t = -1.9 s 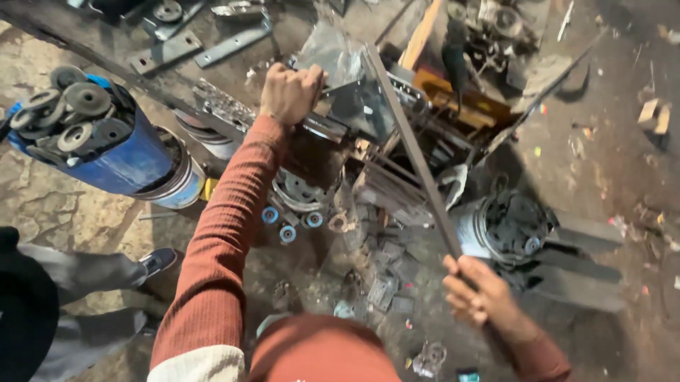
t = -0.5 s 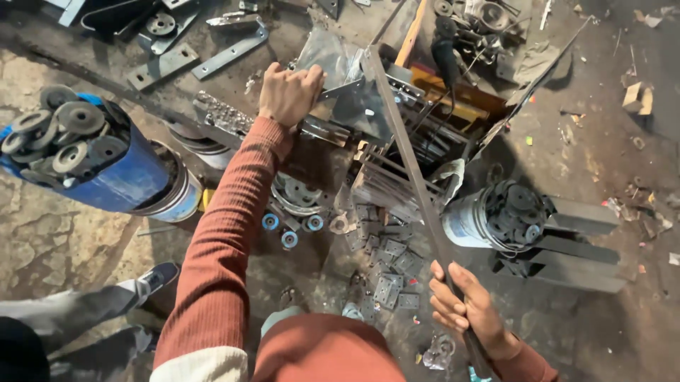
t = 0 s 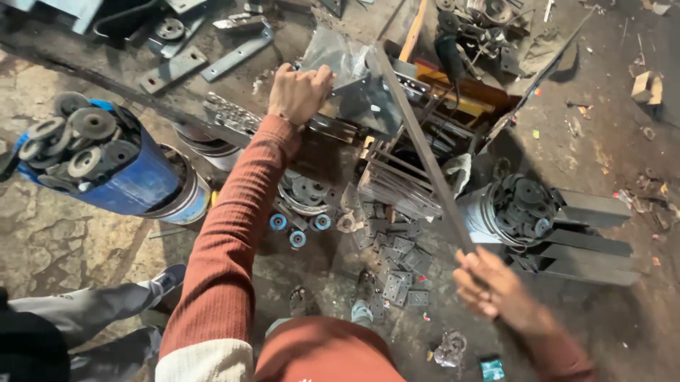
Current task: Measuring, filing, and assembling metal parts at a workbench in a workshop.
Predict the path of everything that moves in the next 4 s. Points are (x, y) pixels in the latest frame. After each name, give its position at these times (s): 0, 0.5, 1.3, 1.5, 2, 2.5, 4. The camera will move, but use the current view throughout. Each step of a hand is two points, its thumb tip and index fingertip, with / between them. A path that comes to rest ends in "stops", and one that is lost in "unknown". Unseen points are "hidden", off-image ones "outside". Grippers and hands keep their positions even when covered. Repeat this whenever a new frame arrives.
long square steel lever bar: (443, 195) (437, 190) (446, 196) (437, 197) (424, 194) (440, 193) (429, 196)
left hand: (331, 76)/(321, 79) (316, 61)/(309, 66) (325, 69)/(310, 82) (326, 73)/(312, 82) (331, 75)/(320, 69) (330, 76)/(313, 83) (332, 79)/(312, 87)
right hand: (475, 253)/(471, 272) (468, 254)/(458, 269) (473, 261)/(461, 263) (464, 271)/(454, 266) (447, 272)/(438, 274) (472, 257)/(457, 268) (461, 262)/(450, 272)

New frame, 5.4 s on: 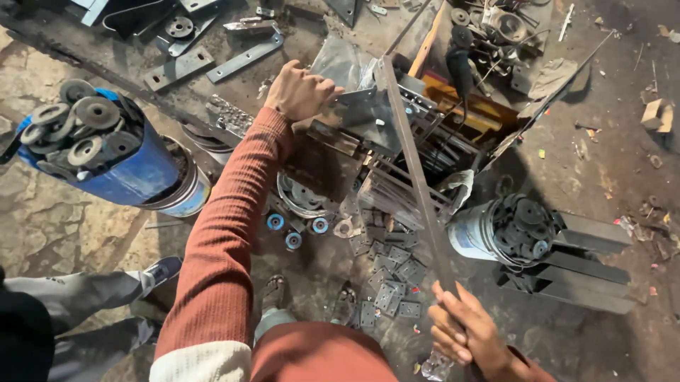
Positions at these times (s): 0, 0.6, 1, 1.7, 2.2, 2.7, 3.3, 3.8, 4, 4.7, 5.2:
long square steel lever bar: (429, 218) (416, 214) (416, 215) (423, 213) (422, 215) (429, 238) (422, 246) (421, 240) (415, 237) (417, 235) (414, 240)
dark flat steel strip: (353, 95) (355, 98) (358, 95) (356, 95) (351, 92) (339, 94) (337, 76) (332, 84) (337, 89) (335, 97) (337, 98)
left hand: (339, 91)/(318, 94) (342, 99)/(323, 97) (344, 94)/(324, 94) (344, 105)/(330, 98) (312, 113)/(320, 96) (289, 119)/(300, 117) (298, 101)/(314, 86) (299, 104)/(323, 70) (301, 106)/(326, 75) (299, 107)/(325, 79) (298, 109)/(325, 81)
right hand: (447, 292)/(436, 304) (421, 314)/(419, 308) (428, 306)/(417, 305) (430, 317)/(451, 329) (425, 320)/(444, 342) (433, 327)/(453, 356) (399, 336)/(420, 368) (402, 318)/(424, 353) (401, 315)/(421, 351) (418, 317)/(430, 353) (406, 322)/(420, 351)

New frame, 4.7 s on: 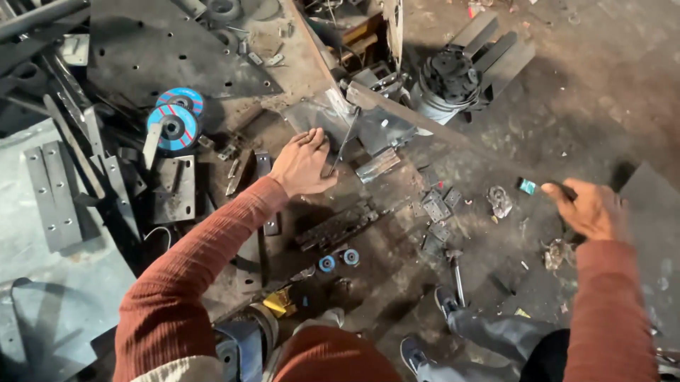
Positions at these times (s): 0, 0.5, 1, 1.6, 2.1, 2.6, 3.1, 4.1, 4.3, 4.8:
long square steel lever bar: (476, 151) (481, 155) (481, 158) (475, 195) (483, 181) (465, 205) (434, 227) (391, 229) (392, 231) (401, 236)
dark flat steel strip: (345, 141) (345, 141) (344, 140) (332, 142) (337, 147) (332, 138) (331, 139) (324, 130) stops
left hand: (334, 174)/(322, 140) (333, 176)/(322, 141) (331, 177)/(322, 138) (322, 169)/(298, 109) (323, 172)/(297, 116) (312, 166)/(292, 115) (309, 159)/(294, 115) (300, 152)/(291, 125) (299, 154)/(293, 122) (302, 151)/(294, 131)
right hand: (548, 185)/(569, 192) (549, 195)/(566, 198) (541, 199)/(562, 206) (510, 234)/(533, 244) (528, 221)/(548, 233) (488, 253)/(509, 269) (468, 304)/(484, 298) (419, 327)/(416, 339) (422, 328)/(411, 335) (428, 320)/(418, 333)

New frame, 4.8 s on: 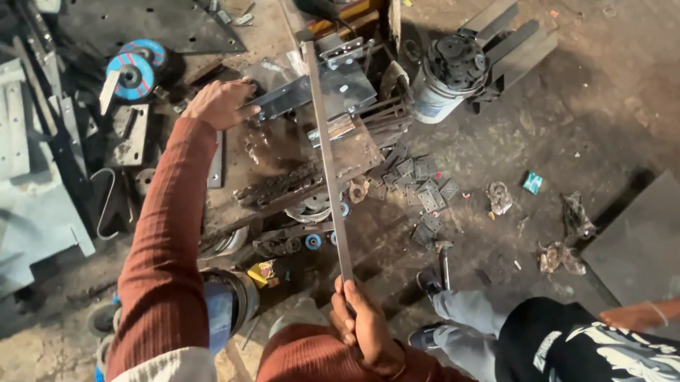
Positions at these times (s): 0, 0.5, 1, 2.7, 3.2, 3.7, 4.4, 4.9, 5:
long square steel lever bar: (335, 199) (305, 201) (312, 190) (253, 193) (251, 188) (277, 185) (273, 190) (234, 181) (233, 177)
dark flat steel strip: (282, 99) (279, 98) (279, 91) (280, 84) stops
left hand: (258, 112)/(252, 93) (254, 102)/(251, 86) (256, 100)/(249, 84) (257, 89)/(252, 71) (257, 87)/(252, 69) (259, 88)/(254, 67) (260, 89)/(251, 61) (254, 84)/(253, 58) (255, 84)/(254, 59)
right hand: (350, 283)/(339, 295) (305, 286)/(299, 297) (312, 282)/(308, 305) (269, 240)/(239, 240) (216, 264)/(211, 254) (274, 182)/(265, 192) (265, 203)/(259, 225) (223, 193)/(215, 218) (219, 188)/(208, 214)

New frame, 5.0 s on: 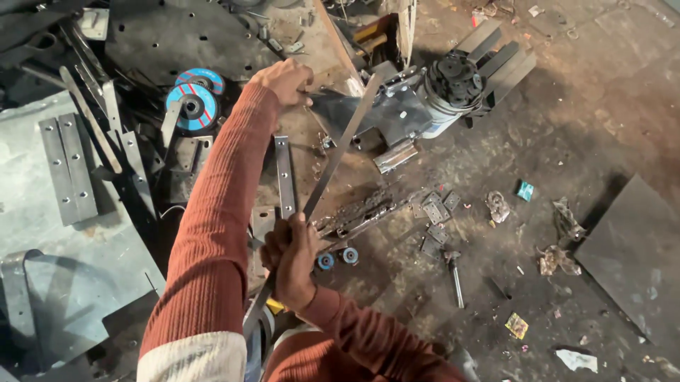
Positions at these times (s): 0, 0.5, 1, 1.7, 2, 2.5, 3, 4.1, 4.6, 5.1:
long square steel lever bar: (314, 199) (299, 179) (289, 194) (290, 190) (294, 191) (275, 172) (264, 163) (255, 147) (249, 145) (255, 151)
dark flat steel strip: (335, 99) (333, 93) (329, 95) (329, 95) (327, 94) (323, 92) (330, 87) stops
left hand: (309, 103)/(307, 79) (309, 93)/(308, 75) (287, 106)/(283, 99) (254, 217)/(248, 237) (250, 215)/(248, 233) (222, 188)/(219, 216) (207, 175)/(202, 199) (178, 161)/(176, 181) (177, 161)/(175, 178) (184, 169)/(183, 185)
right hand: (301, 212)/(292, 240) (234, 226)/(278, 195) (279, 189)/(263, 217) (278, 217)/(277, 222) (279, 124)/(286, 110) (305, 84)/(305, 76) (305, 78)/(306, 69) (201, 175)/(196, 167) (201, 169)/(187, 161) (216, 177)/(189, 165)

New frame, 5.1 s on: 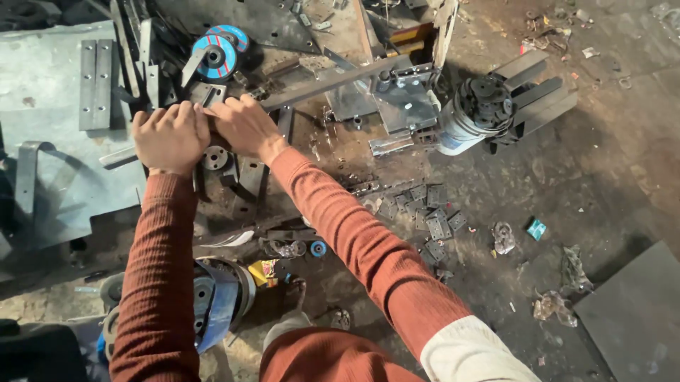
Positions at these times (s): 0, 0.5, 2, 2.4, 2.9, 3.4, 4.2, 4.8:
long square steel lever bar: (260, 107) (259, 100) (263, 100) (264, 88) (263, 101) (274, 136) (276, 107) (248, 182)
left hand: (191, 104)/(188, 120) (192, 94)/(185, 104) (190, 102)/(180, 114) (185, 85)/(173, 97) (195, 106)/(180, 116) (235, 169)/(214, 170) (207, 164)/(189, 163) (244, 234)/(250, 240)
right hand: (221, 124)/(199, 106) (216, 111)/(213, 104) (216, 110)/(220, 108) (212, 97)/(216, 95) (225, 115)/(225, 104) (235, 141)/(258, 135) (318, 76)/(315, 79) (248, 135)/(260, 123)

